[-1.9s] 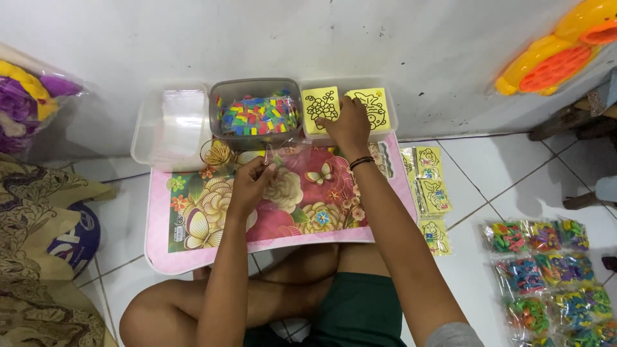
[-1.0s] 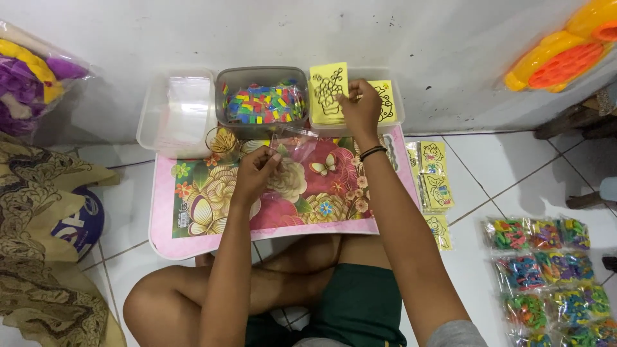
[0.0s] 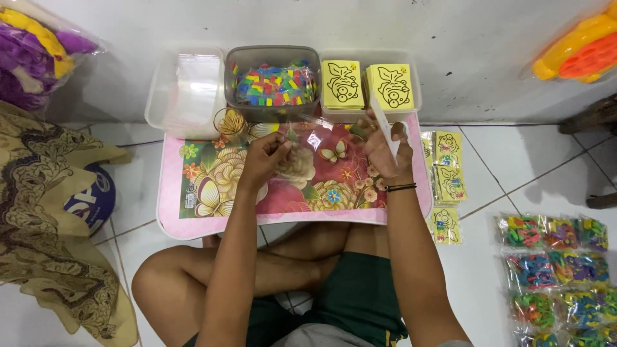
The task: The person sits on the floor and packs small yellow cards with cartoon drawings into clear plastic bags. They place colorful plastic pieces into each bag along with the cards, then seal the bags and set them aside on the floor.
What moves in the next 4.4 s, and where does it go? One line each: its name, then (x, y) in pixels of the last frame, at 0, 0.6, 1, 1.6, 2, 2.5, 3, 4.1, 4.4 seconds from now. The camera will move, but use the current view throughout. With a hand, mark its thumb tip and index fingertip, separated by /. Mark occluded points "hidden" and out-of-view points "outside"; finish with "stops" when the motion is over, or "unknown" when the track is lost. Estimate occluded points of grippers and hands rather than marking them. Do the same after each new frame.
yellow card with flower drawing: (384, 129) (352, 122) (346, 132) (340, 142) (332, 154) (335, 158) (329, 159) (323, 135) (314, 136)
clear plastic bag: (307, 142) (304, 156) (301, 163) (299, 165) (299, 171) (301, 171) (298, 171) (316, 135) (314, 136)
left hand: (288, 143)/(289, 151) (298, 158)/(297, 160) (299, 163)/(295, 166) (298, 160)/(299, 164) (299, 164)/(302, 163) (293, 160)/(302, 158) (264, 130)/(297, 142) (294, 154)/(296, 150) (295, 154)/(293, 155)
right hand: (398, 147)/(396, 140) (365, 135)/(376, 131) (360, 128)/(377, 109) (356, 135)/(361, 118) (342, 142)/(346, 129) (339, 159)/(339, 137) (352, 158)/(347, 158) (342, 138)/(352, 127) (340, 137)/(347, 131)

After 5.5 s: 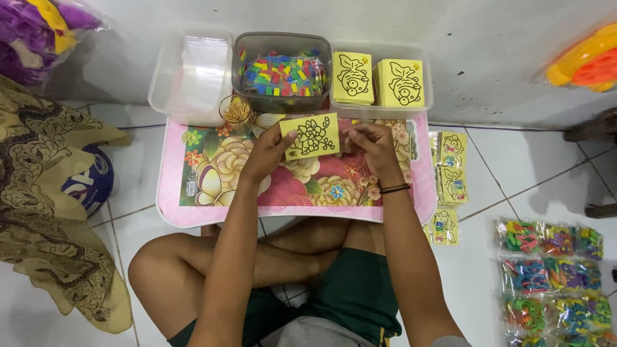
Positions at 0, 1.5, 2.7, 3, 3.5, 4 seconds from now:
yellow card with flower drawing: (309, 137) (303, 133) (299, 134) (296, 135) (305, 141) (310, 146)
clear plastic bag: (315, 137) (303, 133) (308, 134) (306, 135) (313, 141) (317, 146)
small packet of colorful pieces: hidden hidden (367, 111) (360, 118) (340, 138) (324, 140)
left hand: (290, 135)/(297, 126) (287, 128)/(290, 115) (282, 123)/(285, 118) (278, 123)/(283, 118) (287, 130)/(293, 126) (288, 140)/(297, 133)
right hand: (348, 132)/(346, 132) (252, 78)/(260, 73) (373, 113)/(373, 102) (366, 120)/(369, 113) (342, 140)/(347, 128) (331, 144)/(350, 136)

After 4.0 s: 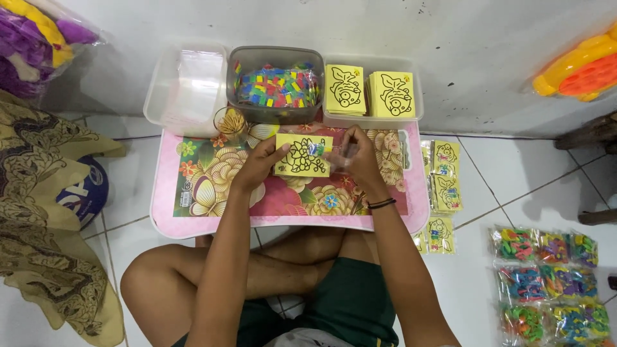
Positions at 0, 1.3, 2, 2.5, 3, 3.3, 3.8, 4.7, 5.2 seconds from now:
yellow card with flower drawing: (304, 155) (306, 163) (307, 163) (302, 158) (294, 153) (290, 162) (292, 161) (290, 149) (288, 150)
clear plastic bag: (310, 155) (313, 164) (314, 164) (309, 158) (301, 152) (293, 162) (294, 161) (297, 147) (295, 149)
small packet of colorful pieces: (317, 149) (305, 155) (301, 153) (292, 147) (284, 144) hidden hidden (279, 141) (277, 142)
thin wooden stick: hidden hidden hidden hidden hidden hidden hidden (376, 136) (326, 144)
left hand: (282, 149)/(291, 142) (292, 154)/(296, 156) (294, 151)/(290, 165) (283, 148)/(290, 150) (278, 146)/(284, 152) (277, 149)/(285, 144) (275, 151)/(283, 140) (275, 140)/(279, 148) (271, 141)/(280, 146)
right hand: (323, 153)/(343, 145) (318, 160)/(322, 157) (318, 153)/(321, 151) (334, 136)/(332, 141) (342, 111)/(344, 99) (252, 137)/(233, 114) (249, 130)/(243, 123) (377, 139)/(378, 135) (314, 148)/(318, 144)

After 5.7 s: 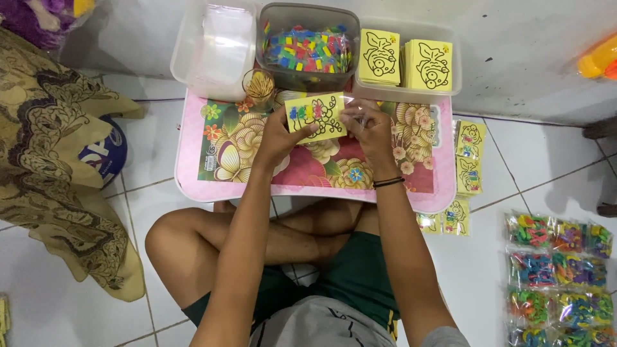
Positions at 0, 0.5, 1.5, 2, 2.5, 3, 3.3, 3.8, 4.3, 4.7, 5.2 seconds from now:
yellow card with flower drawing: (315, 118) (314, 117) (313, 118) (315, 120) (318, 124) (310, 111) (334, 118) (328, 140) (332, 138) (329, 145) (329, 144)
clear plastic bag: (322, 117) (320, 116) (321, 118) (322, 119) (324, 123) (317, 109) (339, 114) (330, 134) (333, 133) (328, 138) (329, 138)
small packet of colorful pieces: (305, 113) (304, 114) (302, 117) (305, 118) (307, 119) (298, 108) (331, 127) (327, 153) (332, 152) stops
left hand: (317, 126)/(311, 114) (315, 124)/(308, 112) (313, 123)/(305, 114) (314, 125)/(307, 115) (314, 129)/(309, 117) (308, 117)/(303, 106) (320, 129)/(318, 135) (324, 127)/(321, 119) (318, 131)/(317, 119) (306, 114)/(307, 118) (307, 120)/(301, 99)
right hand: (339, 116)/(344, 117) (342, 116)/(346, 112) (373, 113)/(345, 99) (378, 115)/(342, 97) (373, 122)/(339, 98) (371, 124)/(363, 102) (358, 110)/(383, 98) (351, 118)/(362, 98) (364, 109)/(378, 90) (336, 127)/(362, 85) (335, 122)/(349, 88)

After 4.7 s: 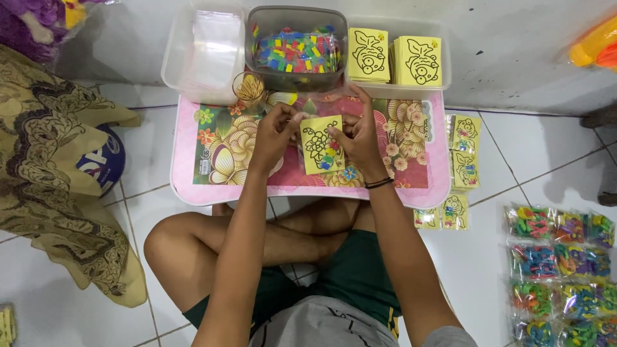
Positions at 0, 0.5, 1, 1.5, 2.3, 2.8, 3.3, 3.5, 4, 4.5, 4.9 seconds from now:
yellow card with flower drawing: (322, 145) (322, 144) (321, 144) (320, 146) (319, 140) (322, 141) (313, 138) (316, 136) (314, 133) (377, 135) (493, 184)
clear plastic bag: (321, 138) (321, 137) (321, 137) (319, 139) (319, 136) (322, 140) (313, 138) (316, 136) (314, 133) (375, 135) (493, 184)
small packet of colorful pieces: (329, 155) (328, 155) (328, 155) (328, 157) (324, 153) (328, 152) (318, 151) (321, 148) (322, 145) (395, 149) (502, 197)
left hand: (298, 115)/(300, 119) (299, 120)/(292, 100) (296, 117)/(287, 90) (296, 119)/(298, 117) (304, 126)/(303, 106) (305, 117)/(309, 110) (293, 113)/(297, 127) (297, 113)/(301, 128) (298, 117)/(297, 131) (291, 121)/(294, 131) (293, 122)/(294, 131)
right hand: (328, 126)/(352, 83) (327, 122)/(339, 87) (328, 126)/(334, 98) (327, 129)/(329, 106) (328, 124)/(331, 105) (338, 118)/(346, 129) (333, 124)/(344, 102) (335, 119)/(345, 101) (332, 122)/(337, 105) (389, 129)/(389, 122) (497, 188)/(515, 178)

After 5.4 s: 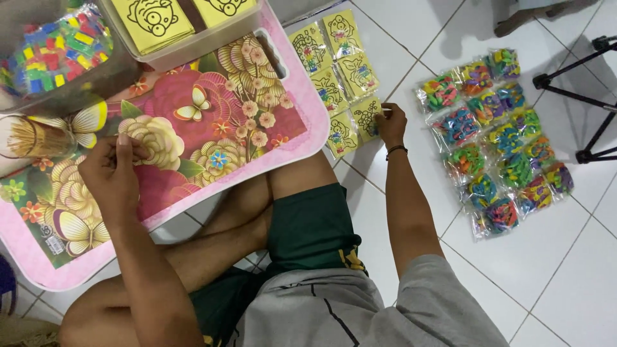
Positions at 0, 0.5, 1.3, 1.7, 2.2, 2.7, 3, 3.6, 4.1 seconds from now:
yellow card with flower drawing: (367, 119) (364, 117) (365, 114) (365, 113) (367, 109) (357, 123) (350, 134) stops
clear plastic bag: (367, 119) (364, 117) (365, 114) (365, 113) (367, 109) (357, 123) (350, 134) stops
left hand: (124, 137)/(134, 144) (121, 137)/(133, 146) (124, 136)/(134, 144) (123, 133)/(137, 141) (111, 127)/(126, 134) (120, 124)/(130, 130) (117, 129)/(129, 133) (99, 134)/(105, 151) (120, 122)/(121, 111)
right hand: (378, 117)/(382, 106) (374, 115)/(378, 105) (340, 128)/(350, 111) (340, 126)/(345, 117) (344, 122)/(350, 109) (329, 73)/(335, 57) (165, 90)/(151, 64) outside outside

